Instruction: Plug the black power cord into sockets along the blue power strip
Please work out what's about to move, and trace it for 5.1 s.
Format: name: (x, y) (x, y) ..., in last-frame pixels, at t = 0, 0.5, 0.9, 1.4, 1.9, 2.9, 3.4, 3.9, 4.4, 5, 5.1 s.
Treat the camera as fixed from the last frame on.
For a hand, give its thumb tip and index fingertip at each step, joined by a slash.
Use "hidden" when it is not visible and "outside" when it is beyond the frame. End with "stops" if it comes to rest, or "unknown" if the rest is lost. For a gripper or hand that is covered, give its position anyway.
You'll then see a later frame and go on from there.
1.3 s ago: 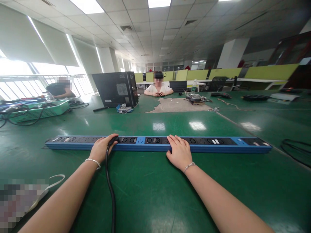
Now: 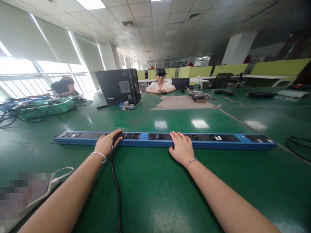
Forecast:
black power cord: (115, 178) (116, 172) (131, 175) (134, 176) (135, 175) (143, 170) (156, 172) stops
left hand: (122, 137)/(121, 131) (114, 131)/(112, 125) (140, 135)/(141, 129) (142, 136)/(144, 131) (144, 138)/(146, 132) (157, 133)/(157, 126) (168, 136)/(170, 130) (169, 137)/(171, 130) (168, 135)/(170, 130) (167, 138)/(169, 132) (168, 138)/(169, 131)

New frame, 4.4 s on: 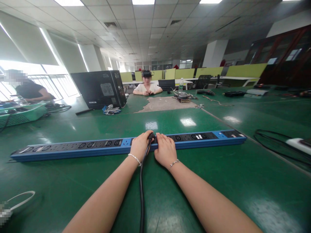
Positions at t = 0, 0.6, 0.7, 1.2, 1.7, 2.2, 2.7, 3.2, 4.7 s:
right hand: (158, 148)/(156, 134) (154, 152)/(144, 138) (147, 159)/(134, 149) (141, 163)/(130, 157) (140, 163)/(130, 157) (140, 162)/(130, 158) (142, 162)/(130, 159) (141, 164)/(129, 158) (156, 149)/(144, 143)

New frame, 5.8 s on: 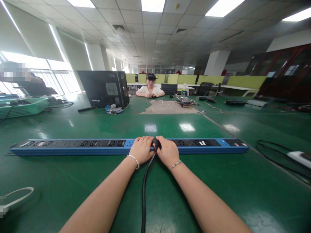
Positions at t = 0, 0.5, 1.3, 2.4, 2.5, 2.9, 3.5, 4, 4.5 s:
black power cord: (144, 183) (144, 182) (144, 181) (144, 181) (144, 181) (175, 181) (210, 184) (204, 186) (200, 187)
right hand: (155, 144)/(155, 141) (156, 144)/(155, 139) (156, 144)/(155, 139) (155, 142)/(155, 138) (155, 142)/(155, 139) (179, 133)/(178, 130) (193, 137)/(190, 135) (190, 140)/(188, 137) (189, 142)/(187, 137)

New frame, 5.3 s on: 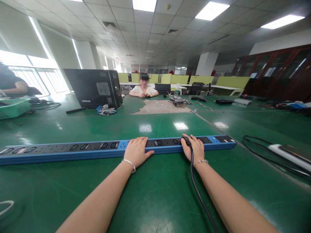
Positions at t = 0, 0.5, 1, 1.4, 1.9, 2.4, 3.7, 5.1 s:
black power cord: (193, 183) (193, 181) (193, 181) (196, 180) (232, 183) (228, 183) hidden (240, 185)
right hand: (182, 140)/(183, 135) (183, 139)/(182, 137) (183, 139)/(182, 137) (186, 136)/(183, 135) (212, 134)/(213, 137) (208, 135)/(210, 136) unknown

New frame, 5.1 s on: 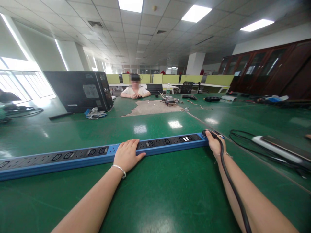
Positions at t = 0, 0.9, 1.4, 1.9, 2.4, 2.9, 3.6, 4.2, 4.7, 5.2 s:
black power cord: (229, 178) (226, 180) (234, 179) (220, 178) (218, 179) (217, 176) (207, 176) (197, 177) (196, 177) (191, 180)
right hand: (207, 131)/(205, 132) (204, 135)/(205, 133) (219, 132)/(217, 132) (200, 134)/(199, 133) (199, 137)/(199, 134) (198, 136)/(199, 134) (185, 133)/(184, 130) (177, 136)/(176, 132) (175, 137)/(175, 133) (175, 140)/(174, 135)

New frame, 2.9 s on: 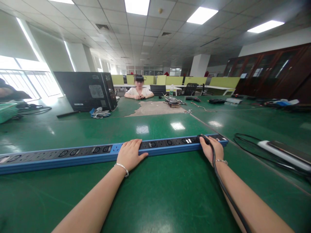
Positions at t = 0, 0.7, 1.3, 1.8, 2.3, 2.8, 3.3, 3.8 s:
black power cord: (220, 181) (209, 180) (199, 179) (198, 180) (193, 182) (195, 185) (201, 182) (162, 187)
right hand: (201, 139)/(202, 137) (187, 135)/(187, 132) (179, 137)/(178, 133) (178, 138)/(178, 135) (178, 141)/(177, 137) (177, 140)/(177, 137) (184, 136)/(180, 136) (145, 140)/(144, 137)

